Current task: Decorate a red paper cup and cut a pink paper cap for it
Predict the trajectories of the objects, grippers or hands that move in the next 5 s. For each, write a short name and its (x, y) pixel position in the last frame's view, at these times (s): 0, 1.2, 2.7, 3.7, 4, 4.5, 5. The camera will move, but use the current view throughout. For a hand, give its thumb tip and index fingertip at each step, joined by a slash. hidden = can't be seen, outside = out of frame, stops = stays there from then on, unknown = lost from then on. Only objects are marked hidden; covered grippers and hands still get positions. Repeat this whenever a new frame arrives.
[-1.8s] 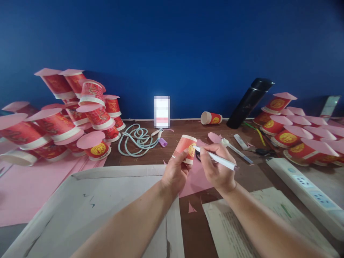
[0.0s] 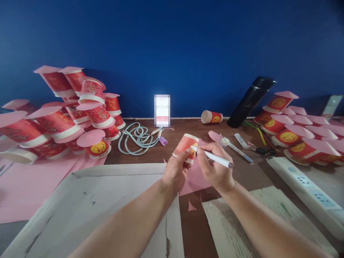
right hand: (199, 150)/(199, 150) (199, 149)/(200, 150) (202, 148)/(202, 148) (202, 148)/(203, 147) (202, 147)/(203, 148) (202, 148)/(202, 148) (204, 146)/(204, 145)

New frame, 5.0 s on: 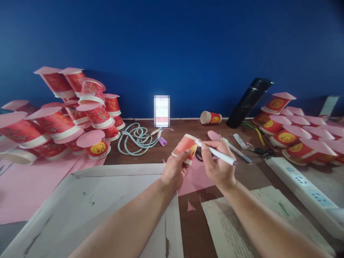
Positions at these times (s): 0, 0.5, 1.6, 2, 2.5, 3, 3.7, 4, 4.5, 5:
red paper cup with gold emblem: (185, 148) (186, 149) (185, 148) (183, 144) (184, 145) (183, 143) (184, 144) (186, 144) (190, 141) (194, 137)
white marker pen: (217, 153) (216, 154) (214, 156) (213, 151) (205, 151) (205, 151) (203, 149) (203, 149) (206, 149) (208, 147)
left hand: (191, 148)/(190, 143) (192, 148)/(191, 144) (189, 148)/(189, 146) (187, 145)/(188, 141) (189, 147)/(191, 142) (193, 148)/(194, 146) (184, 144)/(186, 142) (184, 144)/(188, 143) (185, 143)/(192, 140) (195, 149)/(196, 146)
right hand: (203, 146)/(203, 145) (203, 147)/(203, 147) (201, 150)/(201, 149) (203, 143)/(202, 135) (194, 147)/(193, 140) (194, 147)/(192, 142) (193, 147)/(194, 138) (193, 147)/(193, 140) (195, 145)/(194, 141) (199, 142)/(200, 136)

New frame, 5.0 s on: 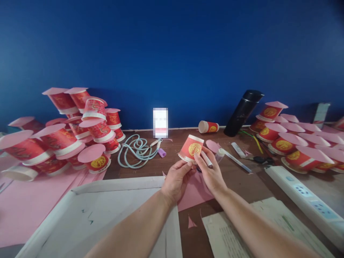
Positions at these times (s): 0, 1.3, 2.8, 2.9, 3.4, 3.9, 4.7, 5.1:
red paper cup with gold emblem: (191, 149) (183, 147) stops
white marker pen: (206, 158) (206, 169) (206, 166) stops
left hand: (193, 162)/(194, 159) (186, 157)/(188, 158) stops
right hand: (196, 155)/(198, 148) (193, 165)/(189, 157) (195, 163)/(192, 158) stops

